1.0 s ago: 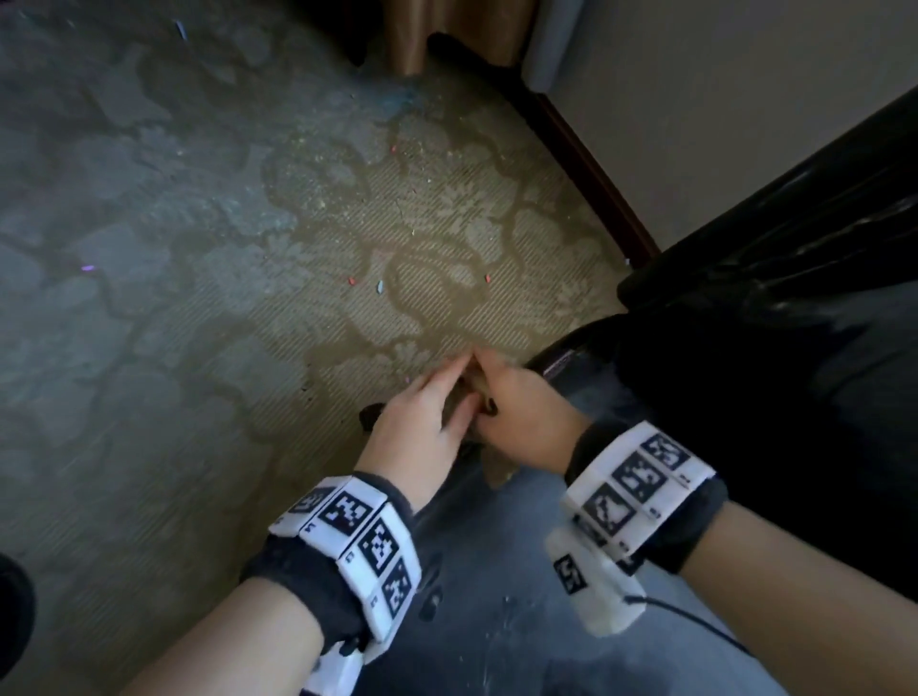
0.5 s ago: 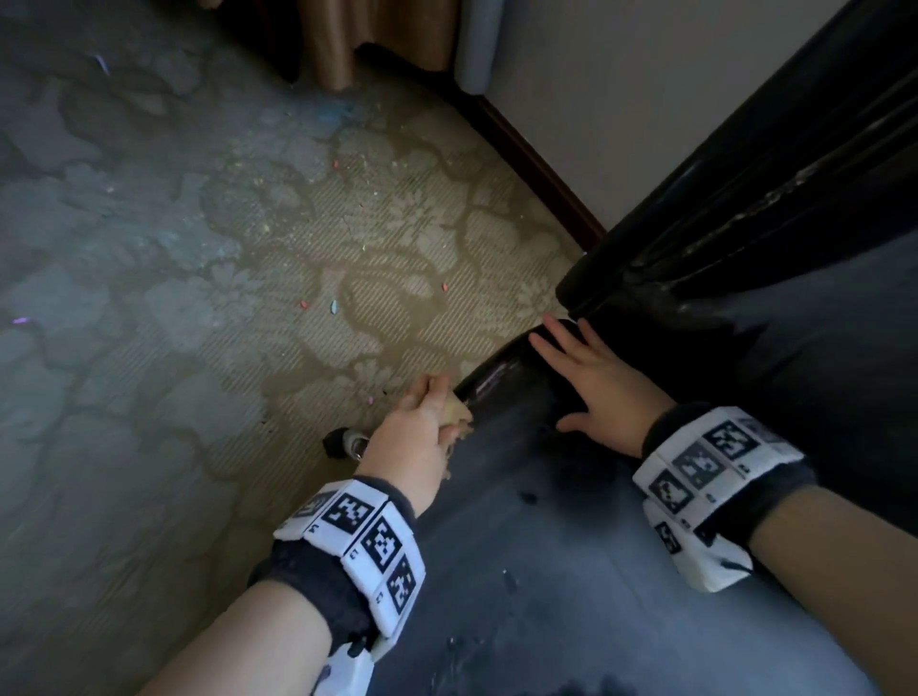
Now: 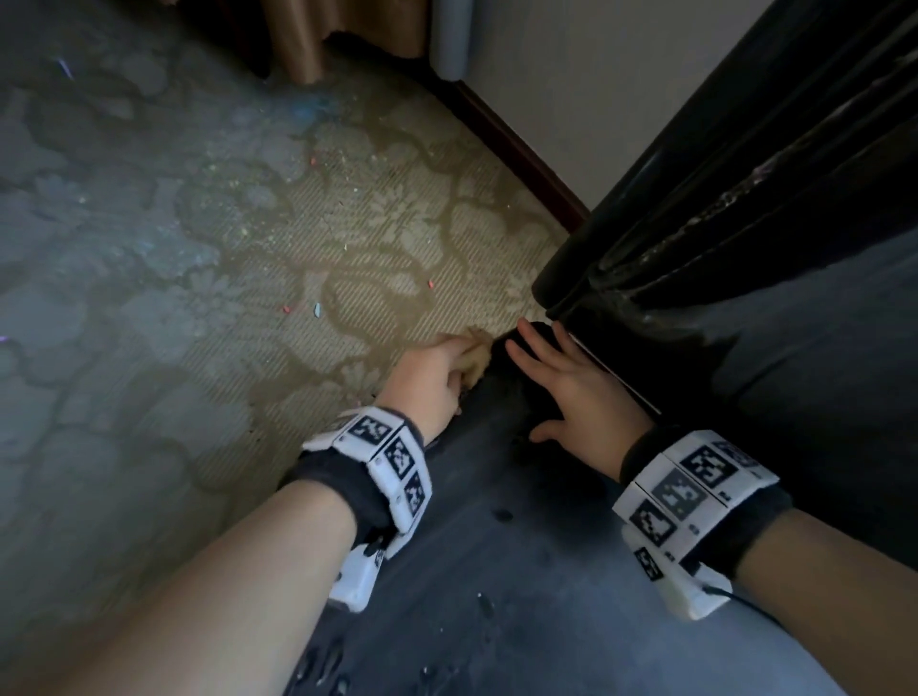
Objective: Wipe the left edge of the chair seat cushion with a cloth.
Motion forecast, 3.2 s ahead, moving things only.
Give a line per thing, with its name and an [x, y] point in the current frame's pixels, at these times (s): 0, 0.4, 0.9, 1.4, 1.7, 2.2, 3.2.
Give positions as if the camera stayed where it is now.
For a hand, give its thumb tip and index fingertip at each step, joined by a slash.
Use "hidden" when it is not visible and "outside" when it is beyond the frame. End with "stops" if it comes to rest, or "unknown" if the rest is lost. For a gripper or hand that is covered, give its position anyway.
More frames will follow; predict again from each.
folded tan cloth: [472, 359] [405, 354] [382, 450] [430, 416] [317, 513] [310, 520] [190, 619]
left hand: [450, 368]/[483, 334] [387, 362]/[429, 323] [345, 441]/[409, 433] [383, 424]/[442, 412] [281, 517]/[346, 506] [274, 535]/[327, 503] [158, 641]/[204, 575]
right hand: [527, 429]/[502, 330] [522, 429]/[496, 333] [525, 431]/[497, 332] [526, 435]/[497, 334] [481, 437]/[455, 345] [388, 510]/[355, 420] [346, 544]/[348, 499]

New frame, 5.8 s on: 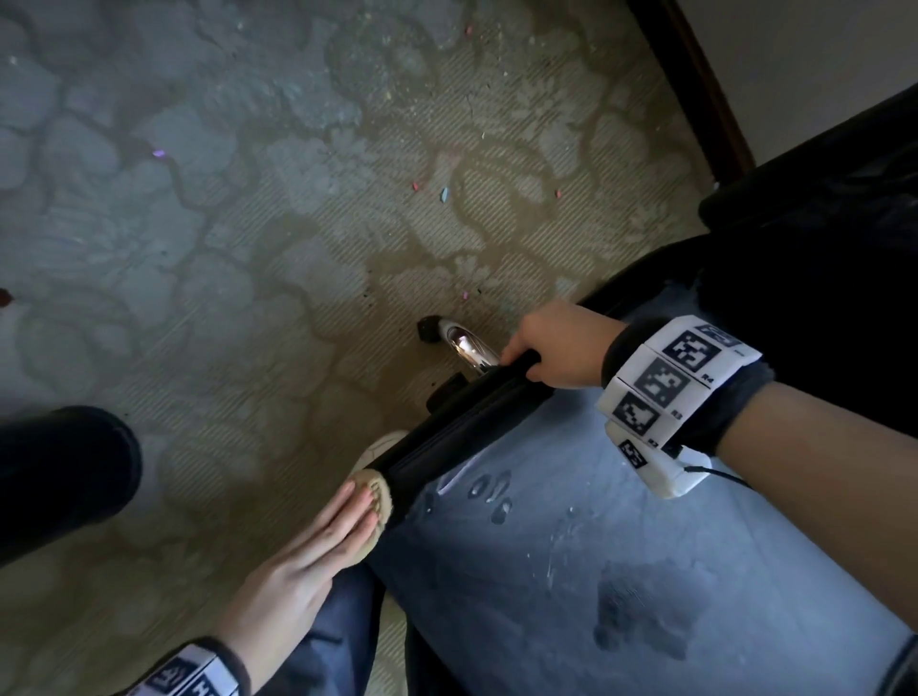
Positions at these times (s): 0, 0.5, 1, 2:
folded tan cloth: hidden hidden [494, 347] [837, 516]
right hand: [531, 359]/[493, 356] [526, 360]/[494, 354] [628, 373]/[598, 341] [811, 502]/[814, 505]

